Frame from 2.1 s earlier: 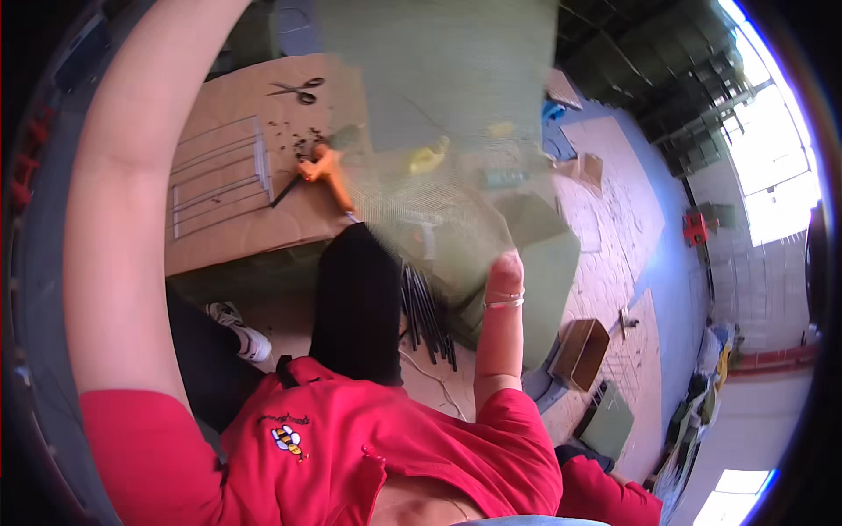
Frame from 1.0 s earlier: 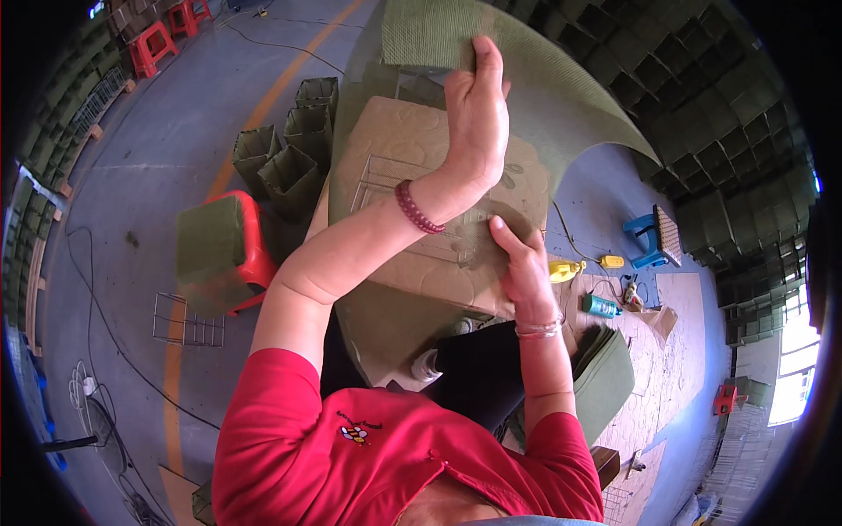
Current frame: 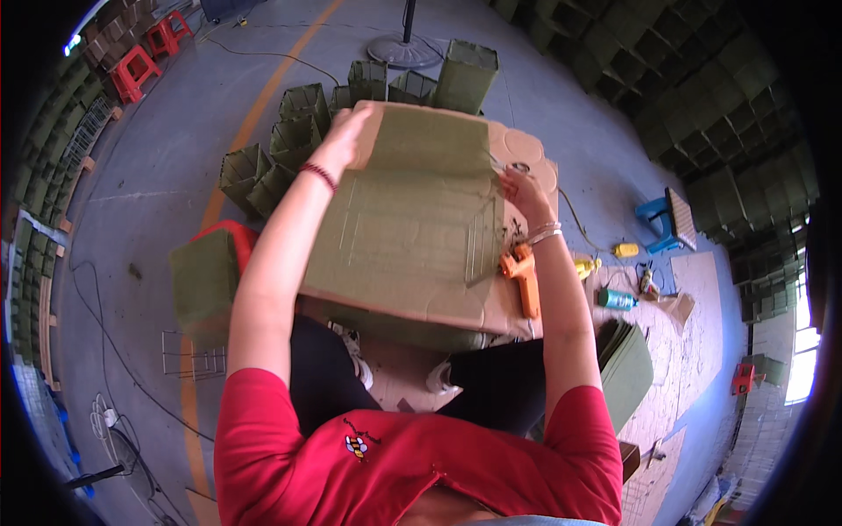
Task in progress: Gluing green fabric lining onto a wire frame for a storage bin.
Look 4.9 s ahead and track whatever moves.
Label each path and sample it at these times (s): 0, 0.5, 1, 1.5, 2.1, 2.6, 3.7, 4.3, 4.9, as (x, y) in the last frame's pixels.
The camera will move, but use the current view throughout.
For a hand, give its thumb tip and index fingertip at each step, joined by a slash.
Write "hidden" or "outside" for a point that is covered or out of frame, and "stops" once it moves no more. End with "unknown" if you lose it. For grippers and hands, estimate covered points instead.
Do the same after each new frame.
green mesh fabric sheet: (414, 197) (421, 206) (419, 191) (416, 201) (417, 161) (511, 119) (422, 200) (417, 208) (418, 191)
left hand: (379, 100)/(358, 110) (326, 205)/(321, 215) (338, 202)/(330, 212) (332, 199)/(332, 206) (337, 171)/(333, 148) (384, 165)/(386, 158) (348, 211)/(326, 235) (344, 208)/(335, 218) (345, 196)/(343, 201)
right hand: (509, 166)/(502, 170) (502, 234)/(500, 261) (496, 198)/(496, 203) (500, 220)/(507, 212) (435, 178)/(425, 170) outside (446, 97)/(459, 77) (498, 242)/(492, 247) (495, 226)/(490, 230)

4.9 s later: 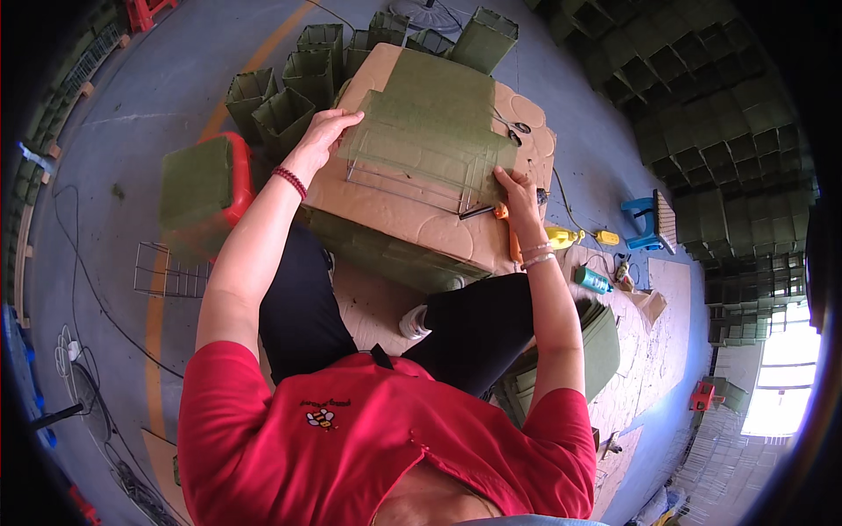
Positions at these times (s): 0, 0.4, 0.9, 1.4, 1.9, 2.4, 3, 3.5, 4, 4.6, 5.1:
green mesh fabric sheet: (432, 122) (430, 125) (427, 131) (436, 127) (429, 126) (435, 127) (439, 127) (438, 125) (443, 126) (435, 104) (434, 99)
orange hot glue gun: (508, 218) (508, 218) (508, 218) (508, 218) (508, 218) (508, 218) (508, 218) (512, 209) (534, 201) (563, 252) (411, 209)
left hand: (362, 114)/(358, 119) (352, 120)/(349, 124) (345, 121)/(342, 126) (386, 90)/(380, 97) (357, 76)/(358, 98) (359, 136)/(355, 136) (393, 124)/(394, 88) (414, 175)/(430, 133) (418, 174)/(432, 131) (420, 126)/(418, 118) (421, 115)/(407, 117)
right hand: (497, 169)/(490, 173) (492, 170)/(489, 179) (489, 172)/(484, 177) (496, 177)/(491, 181) (490, 172)/(485, 176) (505, 169)/(493, 179) (495, 182)/(494, 190) (511, 215)/(530, 220) (533, 220)/(546, 214) (543, 251)/(550, 229) (390, 233)/(392, 220)

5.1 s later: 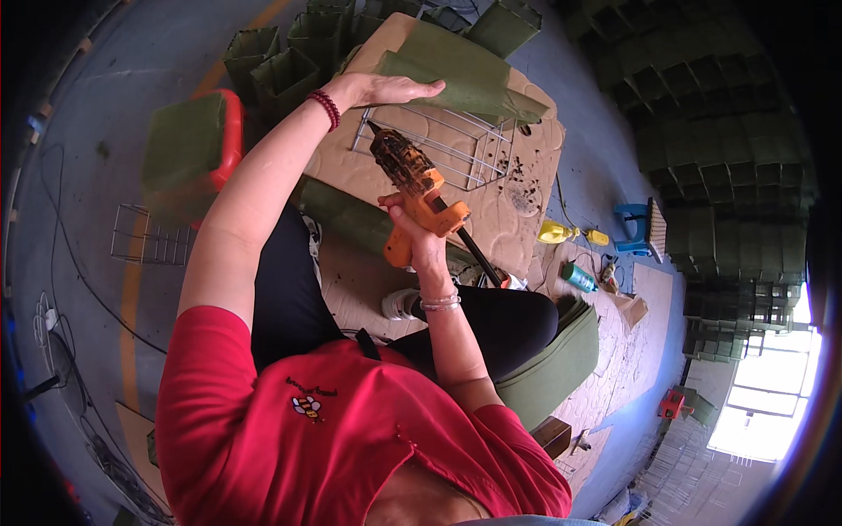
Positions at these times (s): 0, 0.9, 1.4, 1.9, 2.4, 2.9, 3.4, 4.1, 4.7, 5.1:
orange hot glue gun: (418, 188) (408, 181) (411, 179) (416, 182) (423, 186) (426, 190) (428, 191) (441, 198) (451, 204) (455, 207)
right hand: (392, 210)/(396, 197) (382, 203)/(389, 191) (385, 201)/(390, 190) (392, 202)/(397, 192) (394, 205)/(403, 195) (398, 209)/(406, 198) (400, 209)/(407, 201) (413, 214)/(420, 208) (423, 218)/(429, 213) (427, 221)/(434, 215)

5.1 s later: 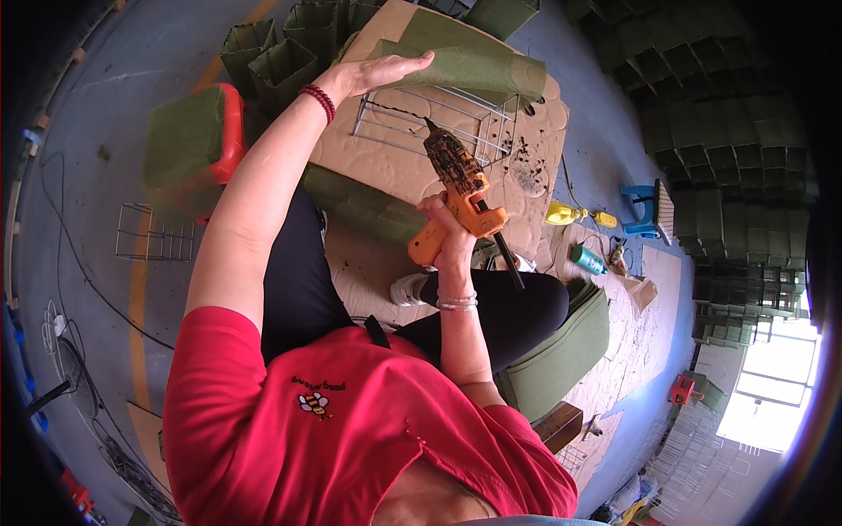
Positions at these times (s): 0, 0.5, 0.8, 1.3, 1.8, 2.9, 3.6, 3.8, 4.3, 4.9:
orange hot glue gun: (462, 188) (470, 192) (471, 193) (477, 198) (483, 201) (495, 207) (503, 213) (507, 214) (512, 217) (518, 223)
right hand: (434, 202)/(440, 196) (442, 204)/(448, 198) (444, 207)/(452, 197) (449, 210)/(458, 199) (455, 211)/(463, 202) (467, 217)/(474, 205) (475, 220)/(481, 210) (479, 220)/(486, 212) (485, 222)/(493, 213) (491, 225)/(496, 220)

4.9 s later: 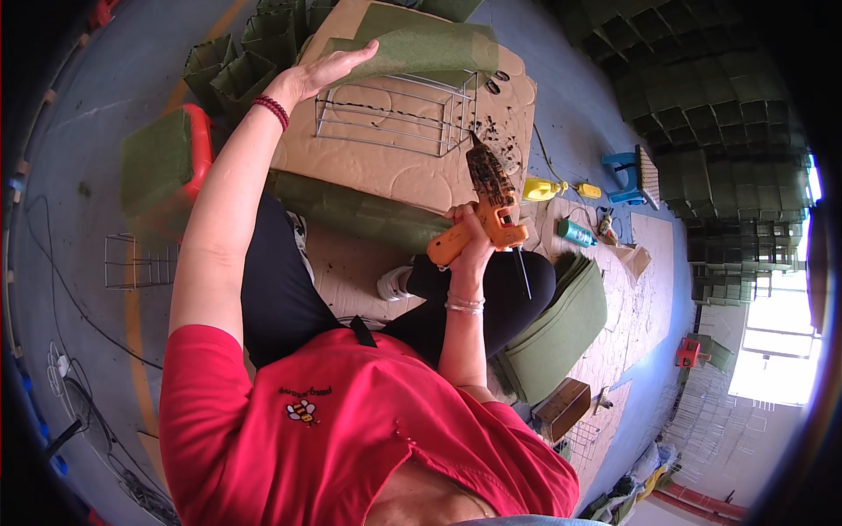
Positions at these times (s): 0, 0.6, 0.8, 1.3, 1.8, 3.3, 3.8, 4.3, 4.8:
orange hot glue gun: (492, 203) (494, 203) (492, 203) (493, 205) (485, 199) (456, 186) (441, 181) (425, 176) (388, 161)
right hand: (464, 208)/(470, 202) (466, 207)/(472, 202) (464, 208)/(470, 202) (467, 209)/(473, 202) (457, 207)/(464, 199) (427, 200)/(432, 193) (415, 199)/(420, 192) (400, 193)/(408, 184) (364, 185)/(371, 175)

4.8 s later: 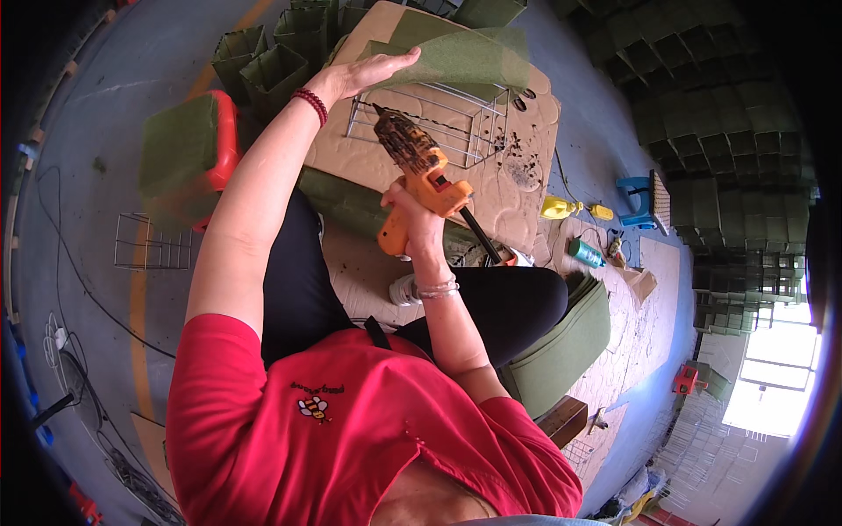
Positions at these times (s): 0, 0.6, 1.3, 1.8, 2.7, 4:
green mesh fabric sheet: (450, 53) (448, 60) (447, 60) (448, 60) (449, 58) (450, 74)
orange hot glue gun: (420, 168) (402, 162) (409, 170) (415, 174) (526, 217) (508, 203)
right hand: (393, 189)/(400, 180) (379, 183)/(383, 178) (385, 189)/(391, 181) (391, 191)/(398, 185) (509, 208)/(504, 202) (525, 112)/(509, 126)

